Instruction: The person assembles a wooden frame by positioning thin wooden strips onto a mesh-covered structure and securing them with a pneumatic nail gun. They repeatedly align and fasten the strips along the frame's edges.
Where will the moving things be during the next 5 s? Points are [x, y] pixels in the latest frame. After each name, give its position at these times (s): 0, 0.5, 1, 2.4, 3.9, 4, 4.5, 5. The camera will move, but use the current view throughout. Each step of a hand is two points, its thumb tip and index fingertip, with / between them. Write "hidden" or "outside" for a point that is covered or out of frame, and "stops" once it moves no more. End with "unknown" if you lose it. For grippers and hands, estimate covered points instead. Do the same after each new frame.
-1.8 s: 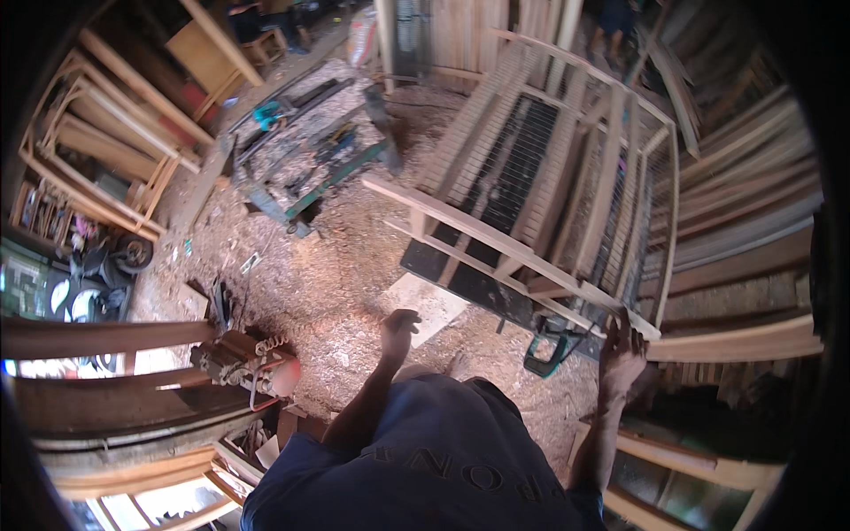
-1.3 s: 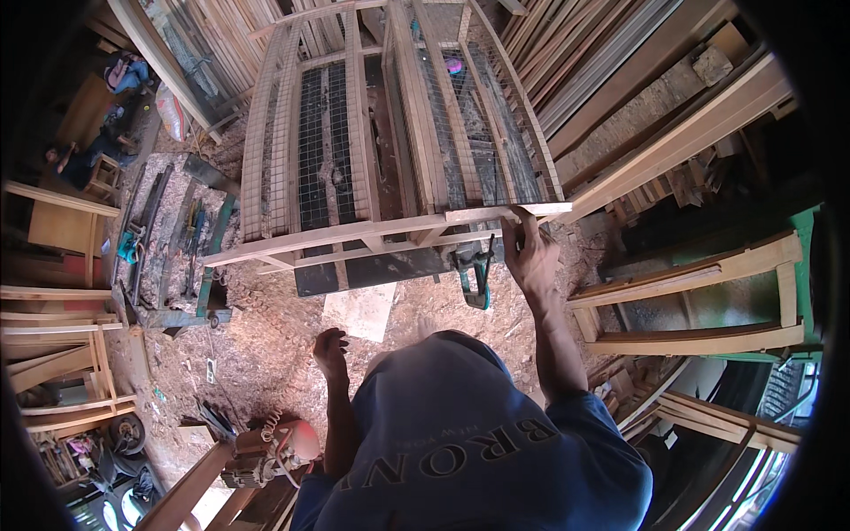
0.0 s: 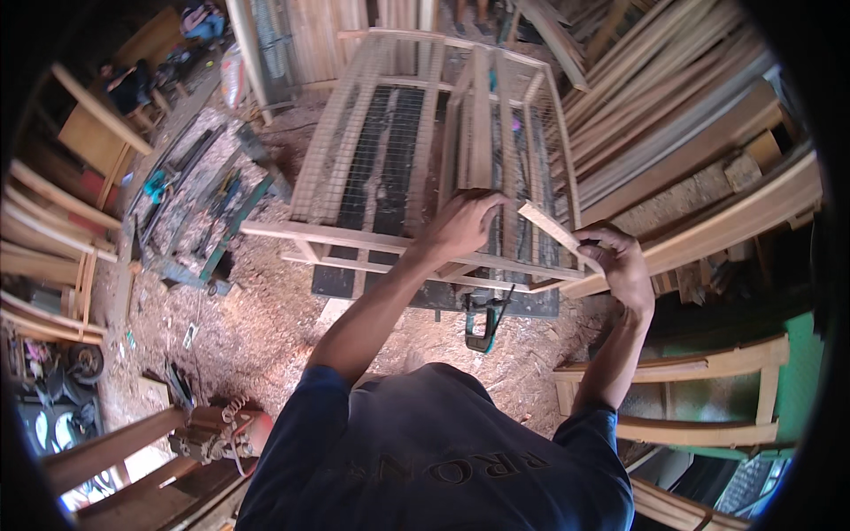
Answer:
short thin wooden strip: [559, 235] [531, 226] [531, 226] [531, 226] [536, 315] [537, 322] [543, 325] [538, 318]
teal pneumatic nail gun: [157, 186] [157, 186] [157, 186] [367, 382] [549, 399] [557, 397] [546, 392] [530, 399]
left hand: [487, 214]/[506, 204] [270, 330]/[265, 323] [153, 210]/[155, 210] [347, 431]/[361, 393] [511, 321]/[516, 305] [514, 330]/[519, 314] [521, 329]/[528, 309] [523, 322]/[527, 307]
right hand: [585, 255]/[577, 239] [581, 201]/[573, 190] [286, 348]/[289, 339] [318, 444]/[372, 419] [532, 421]/[531, 421] [538, 417]/[536, 419] [537, 405]/[532, 403] [525, 406]/[518, 404]

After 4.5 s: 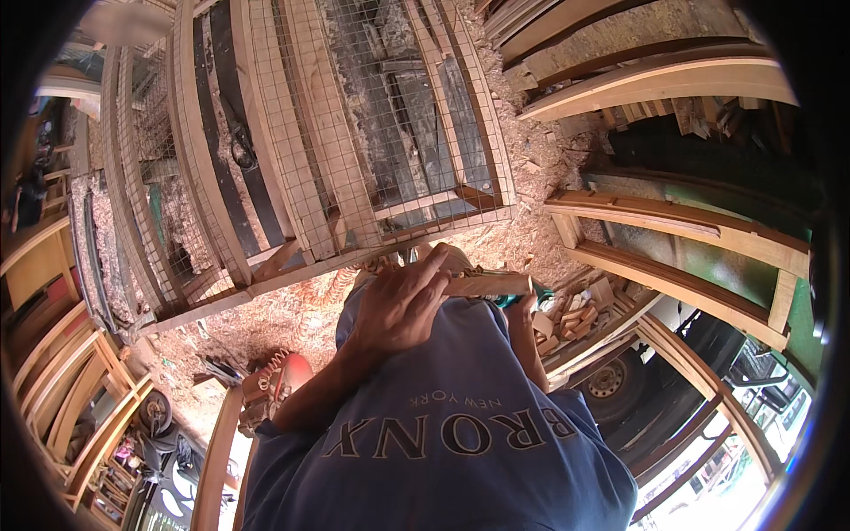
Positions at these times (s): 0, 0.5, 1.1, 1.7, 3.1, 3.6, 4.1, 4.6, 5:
short thin wooden strip: [467, 285] [461, 272] [463, 268] [149, 29] outside outside [440, 159] [439, 183] [443, 188]
teal pneumatic nail gun: [521, 292] [509, 287] [508, 290] [499, 277] [491, 279] [495, 279] [489, 283] stops
left hand: [439, 294]/[439, 273] [442, 282]/[439, 264] [447, 284]/[446, 262] [193, 7]/[187, 17] outside outside [426, 185]/[408, 179] [423, 203]/[407, 186] [425, 208]/[409, 188]
right hand: [524, 281]/[518, 278] [515, 276]/[506, 274] [514, 275]/[503, 271] [508, 266]/[492, 262] [479, 268]/[488, 266] [500, 270]/[494, 268] [495, 271]/[485, 265] stops

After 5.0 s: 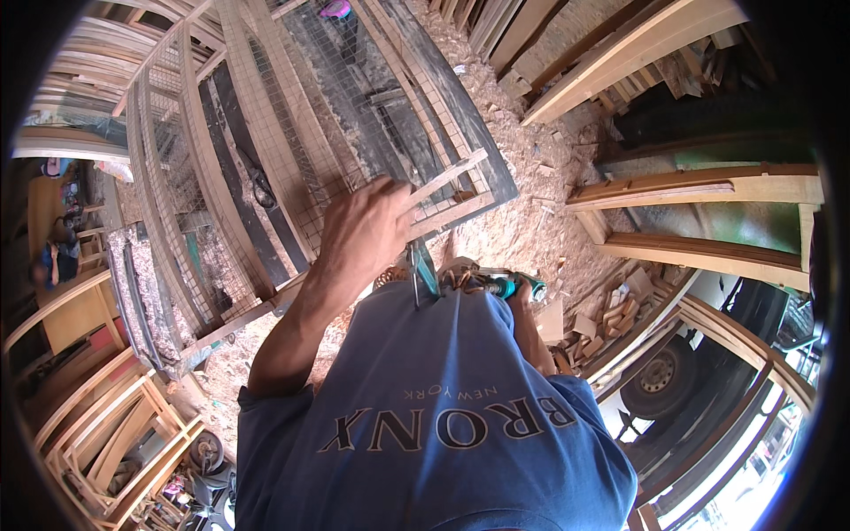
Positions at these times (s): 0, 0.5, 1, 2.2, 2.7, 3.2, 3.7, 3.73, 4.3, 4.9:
short thin wooden strip: [425, 191] [432, 209] [435, 224] [440, 225] [437, 216] [403, 245] [391, 213] [388, 208] [398, 229] [396, 231]
teal pneumatic nail gun: [513, 285] [518, 284] [548, 185] [459, 130] stops
left hand: [413, 213]/[398, 198] [409, 221]/[410, 200] [402, 229]/[416, 201] [423, 227]/[422, 204] [419, 238]/[408, 188] [352, 274]/[332, 245] [334, 268]/[305, 229] [333, 266]/[303, 229] [353, 263]/[335, 236] [354, 266]/[344, 248]
right hand: [518, 274]/[508, 271] [524, 272]/[515, 270] [543, 192]/[541, 191] [475, 228]/[455, 206] [473, 215]/[457, 195] [476, 223]/[459, 206] [470, 203]/[459, 177] [469, 201]/[458, 175] [468, 204]/[454, 183] [472, 212]/[449, 190]

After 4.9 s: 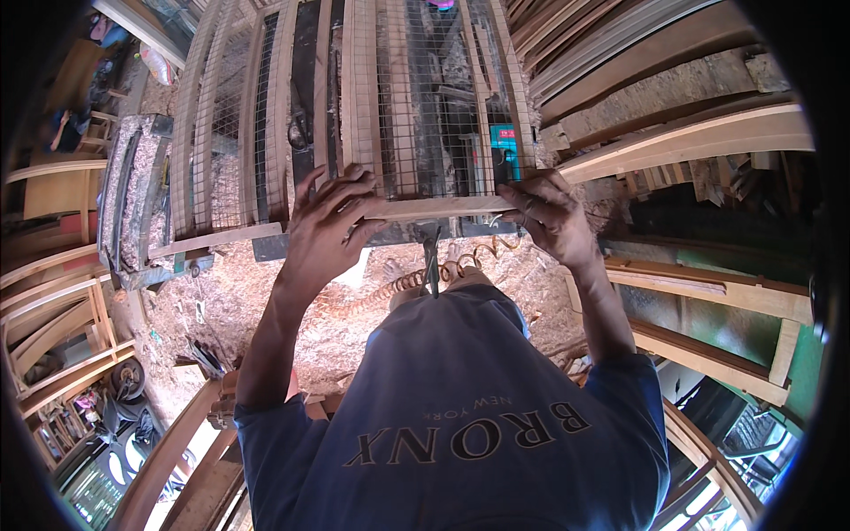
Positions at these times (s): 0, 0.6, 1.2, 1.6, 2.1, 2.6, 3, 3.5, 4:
short thin wooden strip: [436, 207] [437, 218] [447, 223] [455, 223] [457, 223] [460, 223] [460, 224] [464, 220] [463, 218]
left hand: [378, 226]/[377, 203] [377, 229]/[379, 221] [384, 226]/[389, 222] [392, 227]/[400, 218] [382, 226]/[389, 219] [372, 230]/[384, 219] [380, 235]/[382, 222] [386, 227]/[386, 218] [384, 230]/[387, 215]
right hand: [511, 218]/[502, 189] [509, 228]/[502, 201] [513, 229]/[508, 207] [515, 230]/[512, 205] [515, 233]/[517, 208] [521, 233]/[532, 220] [524, 237]/[530, 217] [528, 234]/[533, 216] [532, 227]/[534, 209]

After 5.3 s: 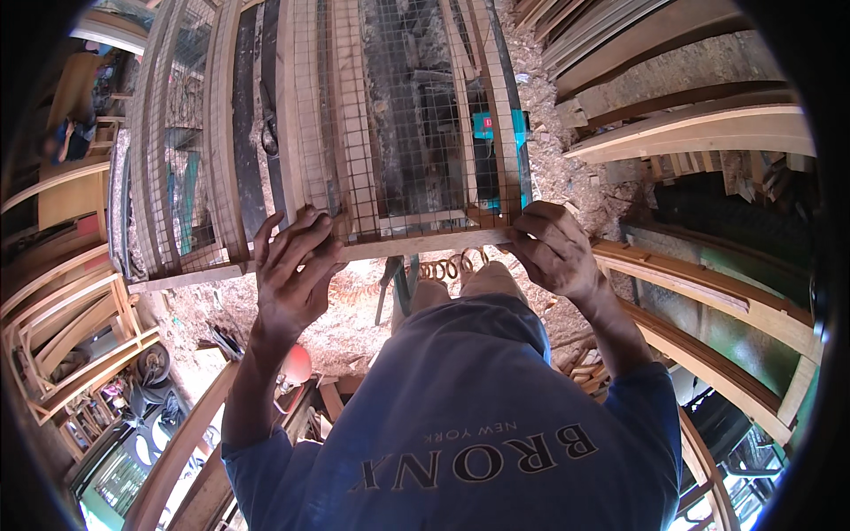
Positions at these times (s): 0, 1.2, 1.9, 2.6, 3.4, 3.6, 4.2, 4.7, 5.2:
short thin wooden strip: [418, 244] [406, 252] [388, 243] [427, 242] [414, 245] [406, 246] [379, 249] stops
teal pneumatic nail gun: [499, 141] [499, 141] [499, 141] [502, 146] [552, 222] [595, 246] [610, 262] [598, 245] [597, 247]
left hand: [336, 258]/[334, 249] [420, 275]/[418, 246] [454, 239]/[469, 201] [433, 239]/[462, 201] [415, 238]/[441, 200] [414, 237]/[439, 199] [430, 237]/[452, 199] [431, 236]/[458, 198] [440, 238]/[460, 200]
right hand: [514, 249]/[510, 236] [498, 260]/[487, 249] [496, 251]/[487, 236] [489, 153]/[511, 146] [538, 227]/[539, 224] [582, 250]/[583, 245] [625, 321]/[655, 249] [623, 314]/[646, 221] [626, 314]/[641, 226]

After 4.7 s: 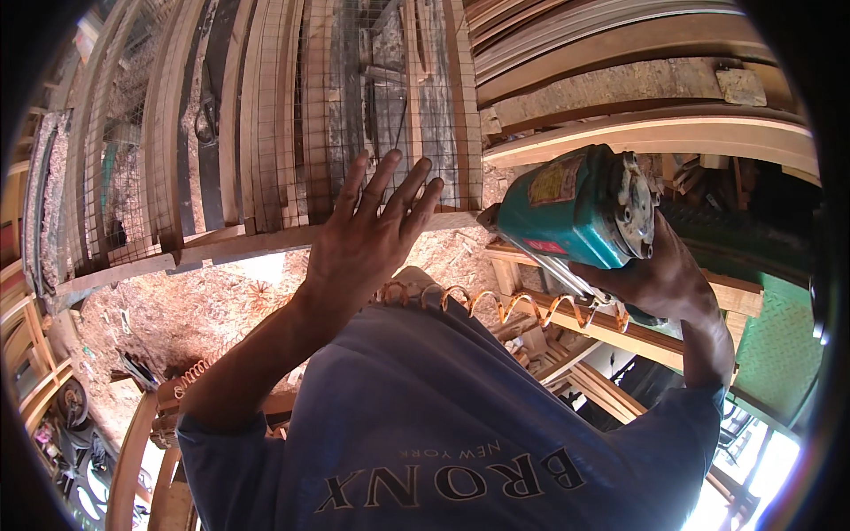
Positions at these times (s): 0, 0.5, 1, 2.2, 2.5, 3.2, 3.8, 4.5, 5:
short thin wooden strip: [345, 234] [345, 233] [348, 233] [337, 232] [331, 229] [341, 218] [343, 202] [341, 205] [341, 220]
teal pneumatic nail gun: [578, 216] [579, 217] [581, 217] [564, 229] [561, 224] [554, 205] [335, 171] [327, 183] [531, 117]
left hand: [399, 222]/[435, 182] [408, 223]/[436, 184] [412, 224]/[438, 184] [412, 215]/[433, 178] [399, 223]/[406, 202] [381, 235]/[389, 205] [391, 232]/[395, 209] [394, 233]/[394, 210] [357, 269]/[364, 247]
right hand: [586, 278]/[602, 202] [588, 278]/[603, 204] [586, 276]/[599, 204] [559, 280]/[576, 229] [557, 276]/[577, 208] [553, 264]/[560, 206] [354, 257]/[338, 184] [352, 263]/[321, 197] [494, 262]/[513, 150]

